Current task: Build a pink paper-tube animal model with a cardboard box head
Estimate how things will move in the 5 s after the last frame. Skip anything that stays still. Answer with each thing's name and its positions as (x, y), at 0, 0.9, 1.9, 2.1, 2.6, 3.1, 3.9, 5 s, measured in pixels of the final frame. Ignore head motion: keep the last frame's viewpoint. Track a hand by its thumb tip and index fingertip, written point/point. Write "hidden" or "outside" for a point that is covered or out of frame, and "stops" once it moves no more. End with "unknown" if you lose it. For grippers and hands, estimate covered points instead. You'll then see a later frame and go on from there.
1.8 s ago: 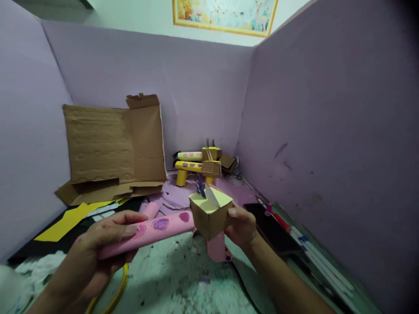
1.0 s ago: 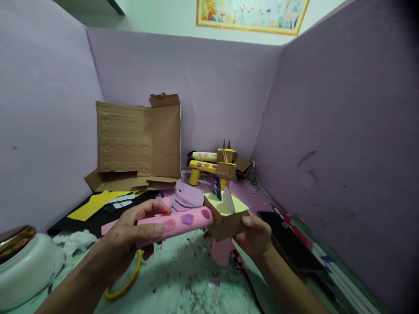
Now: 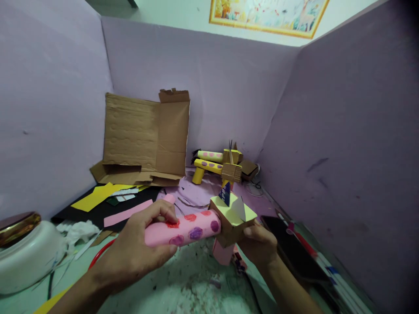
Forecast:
pink paper-tube animal with cardboard box head: (221, 222) (217, 223) (215, 225) (214, 227) (214, 227) (238, 209) (208, 225) (212, 252)
left hand: (172, 243)/(172, 226) (173, 242)/(169, 230) (176, 242)/(184, 221) (174, 245)/(184, 223) (176, 245)/(181, 226) (156, 176)/(179, 178) (220, 245)/(207, 225) (210, 285)/(207, 266)
right hand: (244, 229)/(226, 202) (232, 236)/(223, 199) (237, 238)/(230, 210) (233, 240)/(227, 205) (233, 242)/(223, 208) (253, 224)/(248, 197) (226, 246)/(209, 226) (208, 257)/(209, 248)

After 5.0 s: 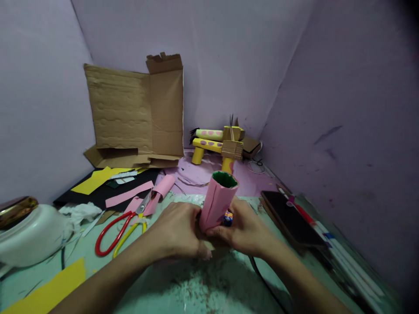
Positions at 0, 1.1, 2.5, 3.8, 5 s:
pink paper-tube animal with cardboard box head: (211, 225) (208, 231) (171, 199) (178, 200) (191, 211)
colorful patterned hot glue gun: hidden hidden (249, 181) (237, 217) (246, 188)
left hand: (209, 253)/(206, 238) (206, 261)/(207, 233) (176, 207)/(172, 189) (185, 205)/(182, 190) (193, 223)/(191, 203)
right hand: (207, 230)/(208, 222) (210, 233)/(208, 228) (243, 201)/(246, 204) (241, 226)/(237, 201) (231, 197)/(227, 191)

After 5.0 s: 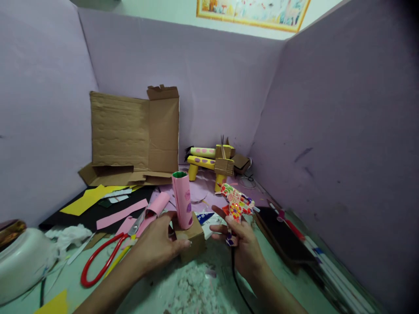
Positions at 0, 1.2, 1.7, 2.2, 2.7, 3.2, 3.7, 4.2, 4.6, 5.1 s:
pink paper-tube animal with cardboard box head: (187, 230) (186, 232) (186, 232) (186, 232) (185, 223) (187, 213) (189, 212) (191, 211) (191, 213) (192, 215)
colorful patterned hot glue gun: (236, 206) (232, 204) (233, 206) (233, 206) (247, 202) (228, 219) (214, 248) (214, 252) (214, 252) (219, 249)
left hand: (189, 242)/(187, 222) (226, 181)/(229, 185) (141, 159)/(133, 164) (171, 235)/(171, 206) (181, 237)/(184, 211) (192, 231)/(183, 215) (183, 223)/(183, 216) (185, 225)/(187, 216) (186, 221)/(188, 218) (190, 218)/(190, 221)
right hand: (224, 214)/(221, 208) (224, 218)/(217, 215) (225, 219)/(218, 215) (224, 221)/(216, 217) (236, 222)/(228, 220) (225, 238)/(227, 242) (230, 253)/(213, 226) (237, 250)/(217, 236) (243, 256)/(221, 239) (249, 251)/(224, 237)

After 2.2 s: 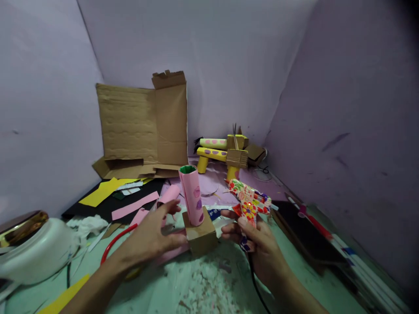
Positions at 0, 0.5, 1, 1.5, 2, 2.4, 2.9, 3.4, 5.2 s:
pink paper-tube animal with cardboard box head: (197, 228) (196, 218) (198, 207) (200, 206) (203, 206) (203, 207) (205, 210) (208, 210) (203, 248)
colorful patterned hot glue gun: (249, 201) (267, 198) (244, 215) (228, 245) (228, 249) (229, 248) (234, 247) (237, 246) (258, 228)
left hand: (183, 230)/(181, 200) (193, 232)/(195, 205) (204, 226)/(194, 209) (195, 217)/(194, 211) (197, 220)/(199, 211) (197, 216)/(200, 212) (202, 213)/(202, 216) (203, 215)/(207, 213) (191, 221)/(206, 214)
right hand: (239, 217)/(230, 212) (255, 220)/(244, 216) (241, 235)/(243, 240) (246, 251)/(227, 222) (254, 248)/(231, 232) (261, 254)/(236, 235) (269, 251)/(240, 235) (274, 251)/(242, 233) (270, 250)/(251, 228)

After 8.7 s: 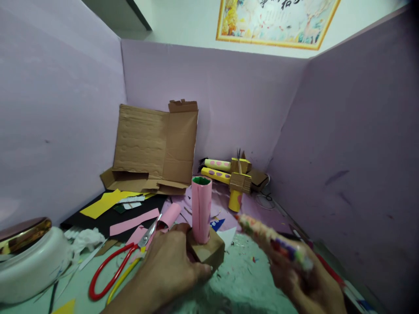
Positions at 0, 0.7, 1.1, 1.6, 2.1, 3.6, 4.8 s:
pink paper-tube animal with cardboard box head: (203, 241) (199, 252) (204, 254) (214, 229) (225, 235) (216, 252) (241, 252)
colorful patterned hot glue gun: (276, 245) (236, 224) (234, 221) stops
left hand: (207, 266)/(196, 241) (191, 272)/(199, 239) (200, 279)/(205, 243) (215, 259)/(209, 221) (190, 228)/(186, 197) (174, 221)/(170, 238) (204, 268)/(199, 218)
right hand: (273, 259)/(271, 246) (239, 220)/(238, 232) (254, 288)/(233, 216) (260, 289)/(230, 211) (248, 268)/(243, 210) (232, 277)/(239, 231) (251, 230)/(216, 236)

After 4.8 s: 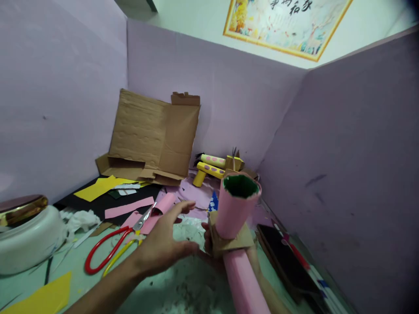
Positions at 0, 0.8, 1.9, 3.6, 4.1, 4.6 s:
pink paper-tube animal with cardboard box head: (230, 236) (207, 233) (220, 269) hidden (223, 229) (230, 222)
left hand: (198, 246)/(196, 205) (207, 253)/(204, 212) (217, 298)/(221, 260) unknown
right hand: (240, 219)/(209, 223) (236, 219)/(221, 217) (214, 248)/(226, 245) (236, 234)/(226, 225) (227, 245)/(233, 219) (230, 238)/(254, 219)

